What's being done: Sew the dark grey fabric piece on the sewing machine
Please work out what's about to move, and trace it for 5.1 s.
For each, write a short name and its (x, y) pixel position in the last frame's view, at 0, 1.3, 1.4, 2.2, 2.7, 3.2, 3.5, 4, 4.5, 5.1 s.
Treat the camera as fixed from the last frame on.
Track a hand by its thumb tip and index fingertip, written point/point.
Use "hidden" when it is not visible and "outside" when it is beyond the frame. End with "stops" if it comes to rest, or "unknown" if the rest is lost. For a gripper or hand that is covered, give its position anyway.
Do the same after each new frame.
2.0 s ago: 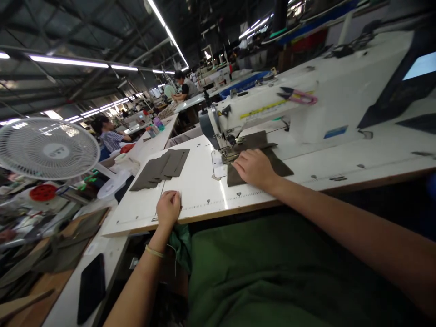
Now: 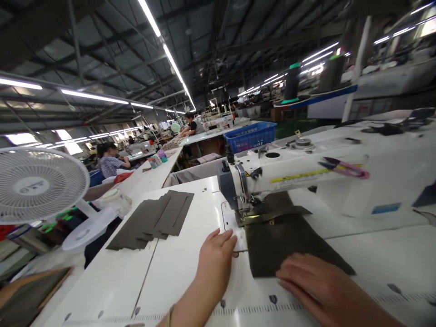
dark grey fabric piece with zipper: (286, 238) (271, 228) (272, 227) (266, 240) (264, 247) (264, 252) (271, 256) (263, 251) (281, 222) (276, 247)
left hand: (228, 245)/(237, 239) (242, 219)/(244, 223) (242, 219)/(244, 223) (240, 224)/(244, 225) (238, 231)/(244, 229) (238, 241)/(246, 239) (248, 244)/(250, 235) (248, 234)/(251, 231) unknown
right hand: (286, 283)/(280, 290) (257, 217)/(246, 221) (257, 216)/(246, 221) (262, 243)/(255, 233) unknown

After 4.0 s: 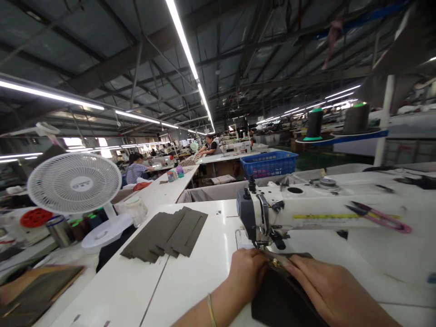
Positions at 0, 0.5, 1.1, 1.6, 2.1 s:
dark grey fabric piece with zipper: (285, 292) (306, 265) (299, 293) (297, 285) (318, 309)
right hand: (299, 270)/(290, 279) (287, 292)/(283, 277) (306, 249)/(301, 250) (296, 245)/(303, 260) (307, 254)/(301, 254)

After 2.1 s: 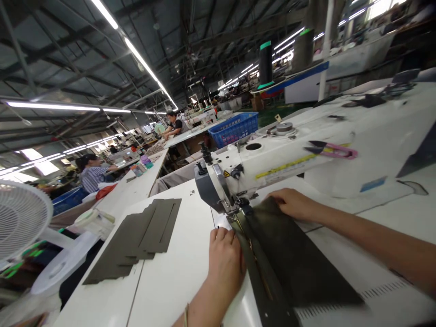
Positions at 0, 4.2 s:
dark grey fabric piece with zipper: (290, 262) (266, 250)
left hand: (237, 254)/(243, 252) (238, 253)/(245, 243)

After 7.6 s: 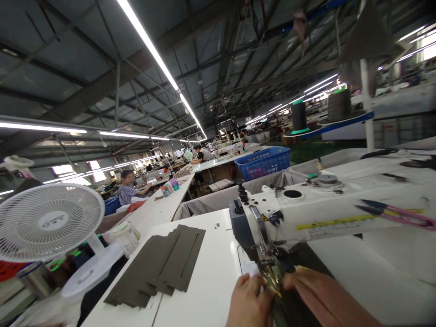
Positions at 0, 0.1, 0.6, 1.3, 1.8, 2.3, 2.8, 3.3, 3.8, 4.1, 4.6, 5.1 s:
dark grey fabric piece with zipper: (300, 286) (303, 290) (306, 291) (302, 290) (302, 289) (306, 291) (312, 297) (309, 284) (297, 271) (307, 282) (305, 275) (299, 274)
left hand: (275, 300)/(276, 290) (275, 300)/(276, 295) (275, 298)/(276, 299) (265, 297)/(271, 291) (269, 292)/(274, 290) (272, 292)/(280, 293) (276, 313)/(285, 313) (274, 296)/(281, 295) (268, 302)/(266, 292) (271, 292)/(274, 302) (271, 279)/(270, 289) (276, 298)/(273, 288)
right hand: (300, 286)/(283, 291) (290, 285)/(274, 280) (284, 288)/(274, 282) (281, 272)/(280, 278) (279, 273)/(280, 278) (279, 261)/(283, 272) outside/(278, 308) (304, 316)/(274, 294) (284, 287)/(280, 300) (304, 313)/(278, 301) (296, 293)/(272, 286) (294, 296)/(274, 282)

